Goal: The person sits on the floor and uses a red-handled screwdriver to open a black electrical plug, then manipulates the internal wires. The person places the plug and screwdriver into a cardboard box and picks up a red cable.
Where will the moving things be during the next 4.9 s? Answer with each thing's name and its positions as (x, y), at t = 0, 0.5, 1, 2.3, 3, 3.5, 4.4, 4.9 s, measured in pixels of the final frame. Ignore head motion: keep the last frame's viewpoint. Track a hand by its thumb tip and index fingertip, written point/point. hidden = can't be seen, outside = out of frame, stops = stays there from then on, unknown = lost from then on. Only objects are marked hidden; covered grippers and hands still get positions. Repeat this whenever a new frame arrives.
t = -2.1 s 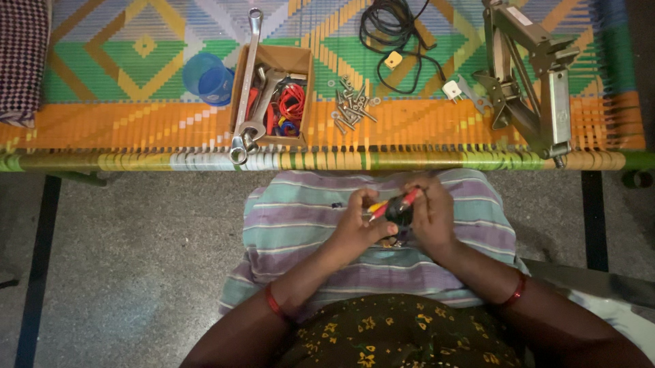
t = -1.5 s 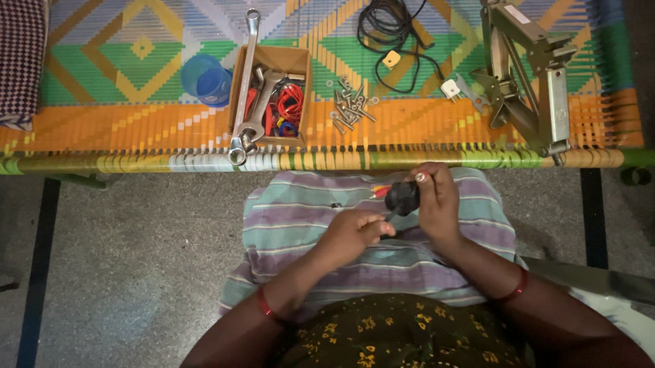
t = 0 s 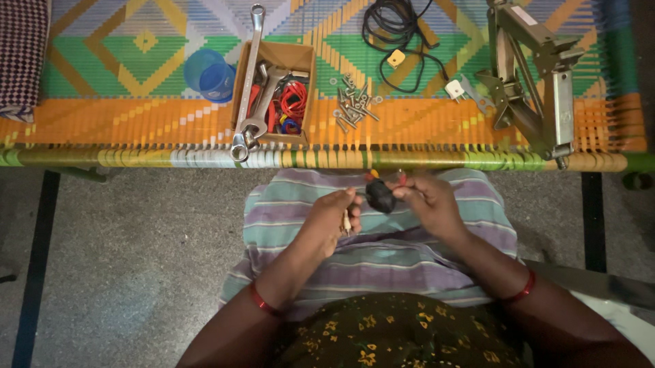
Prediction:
coiled black RCA cable with colored plugs: (380, 196) (376, 196) (385, 216) (381, 210) (378, 225) (383, 201) (367, 214) (370, 213)
left hand: (351, 191)/(358, 203) (361, 202)/(360, 180) (383, 225)/(384, 199) (381, 219)/(374, 209) (379, 218)/(377, 203) (370, 211)/(366, 190) (363, 206)/(351, 211) (364, 205)/(361, 210)
right hand: (399, 190)/(397, 187) (397, 191)/(393, 185) (397, 193)/(389, 195) (387, 220)/(379, 189) (389, 220)/(384, 218) (399, 198)/(398, 195) (399, 207)/(403, 200) (389, 229)/(388, 220)

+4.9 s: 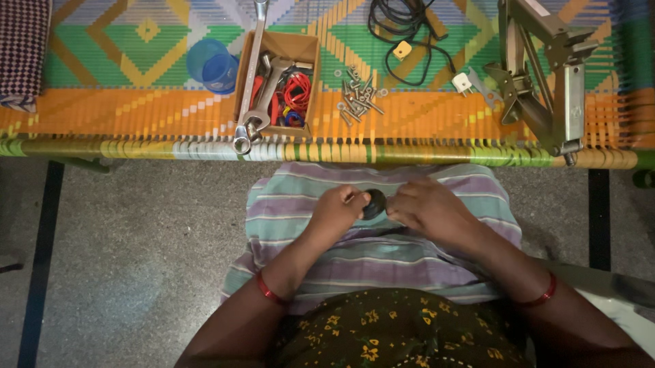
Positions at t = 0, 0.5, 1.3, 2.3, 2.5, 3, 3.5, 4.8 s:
coiled black RCA cable with colored plugs: (374, 204) (388, 214) (408, 217) (396, 217) (399, 219) (402, 207) (399, 208) (393, 199)
left hand: (367, 195)/(364, 201) (379, 212)/(390, 209) (401, 218)/(400, 205) (397, 223)/(377, 208) (392, 226)/(388, 206) (391, 216)/(393, 210) (387, 207)/(383, 202) (388, 201)/(382, 201)
right hand: (393, 221)/(392, 211) (393, 220)/(388, 213) (406, 185)/(403, 181) (414, 217)/(408, 206) (396, 236)/(391, 227) (402, 202)/(405, 193) (402, 196)/(408, 191) (391, 204)/(397, 193)

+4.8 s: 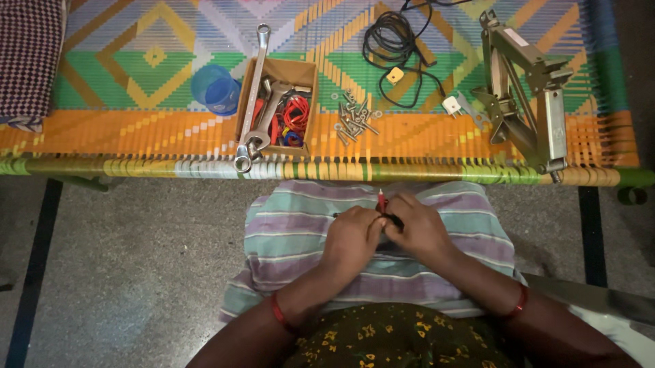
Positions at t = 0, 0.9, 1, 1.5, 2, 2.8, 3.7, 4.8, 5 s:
coiled black RCA cable with colored plugs: (387, 219) (379, 222) (380, 222) (383, 227) (384, 229) (388, 206) (403, 202) (382, 220) (380, 216)
left hand: (383, 220)/(377, 221) (381, 230)/(372, 221) (381, 231)/(373, 220) (370, 217)/(370, 193) (374, 221)/(371, 210) (374, 212)/(380, 197) (390, 224)/(394, 212) (385, 230)/(385, 197) (383, 226)/(376, 199)
right hand: (385, 223)/(391, 213) (383, 219)/(384, 210) (385, 220)/(386, 211) (384, 214)/(384, 206) (385, 213)/(379, 206) (395, 200)/(401, 197) (428, 167)/(431, 169) (413, 188)/(406, 176) (412, 191)/(397, 183)

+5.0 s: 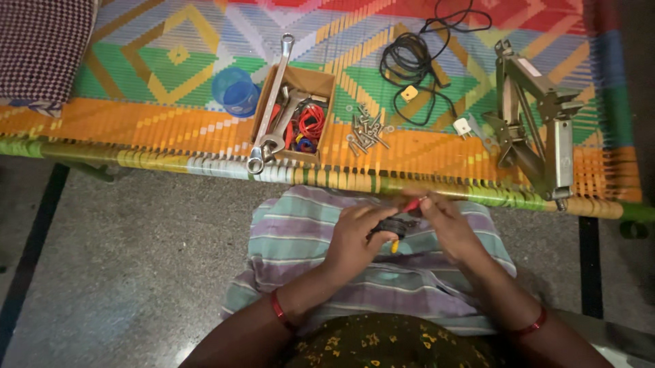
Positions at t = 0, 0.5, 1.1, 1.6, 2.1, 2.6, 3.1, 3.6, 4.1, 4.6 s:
coiled black RCA cable with colored plugs: (393, 227) (397, 239) (410, 228) (407, 227) (403, 224) (402, 223) (396, 224) (387, 213) (394, 221) (387, 214)
left hand: (397, 237)/(392, 209) (403, 244)/(403, 210) (399, 234)/(406, 209) (382, 241)/(384, 236) (395, 237)/(387, 238) (394, 230)/(380, 215) (389, 230)/(402, 201) (381, 219)/(385, 195) (390, 223)/(393, 199) (388, 218)/(381, 184)
right hand: (425, 205)/(410, 196) (407, 219)/(395, 221) (421, 200)/(411, 208) (413, 201)/(407, 208) (407, 197)/(401, 206) (411, 193)/(402, 203) (416, 193)/(404, 188) (404, 221)/(397, 198) (408, 221)/(401, 203) (406, 212)/(397, 203)

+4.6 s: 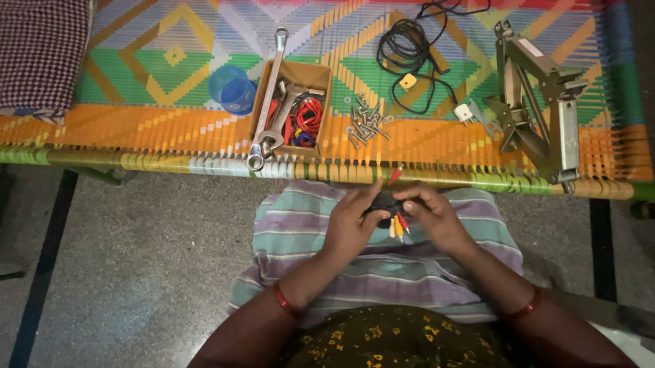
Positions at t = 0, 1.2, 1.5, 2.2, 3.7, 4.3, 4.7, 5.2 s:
coiled black RCA cable with colored plugs: (387, 209) (353, 191) (265, 155) (229, 149) (309, 105) (314, 109) (306, 109) (309, 108)
left hand: (387, 212)/(379, 179) (348, 189)/(348, 187) (252, 156)/(262, 150) (228, 151)/(215, 145) (304, 99)/(303, 91) (303, 94)/(302, 94) (301, 128)/(302, 129) (300, 132)/(301, 128)
right hand: (406, 205)/(397, 197) (411, 201)/(406, 189) (407, 198)/(401, 189) (325, 128)/(348, 118) (408, 171)/(407, 167) (413, 172)/(410, 168) stops

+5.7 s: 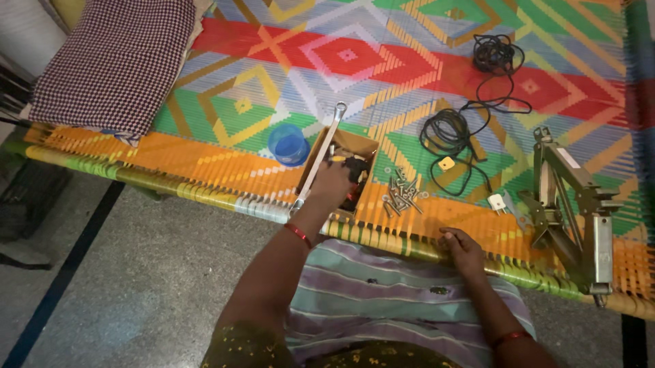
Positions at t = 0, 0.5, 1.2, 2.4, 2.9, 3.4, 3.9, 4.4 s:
coiled red cable: (353, 192) (353, 192) (353, 192) (366, 209) (424, 263) (430, 276) (431, 287) (430, 298)
left hand: (345, 188)/(344, 188) (346, 168)/(350, 153) (338, 156)/(341, 156) (358, 200)/(357, 188) (408, 248)/(414, 250) (410, 260)/(420, 265) (415, 271)/(416, 268) (421, 282)/(425, 283)
right hand: (447, 234)/(442, 230) (446, 233)/(442, 229) (444, 237)/(441, 232) (438, 236)/(436, 230) (431, 270)/(423, 253) (441, 273)/(439, 257) (443, 276)/(439, 251) (435, 280)/(435, 250)

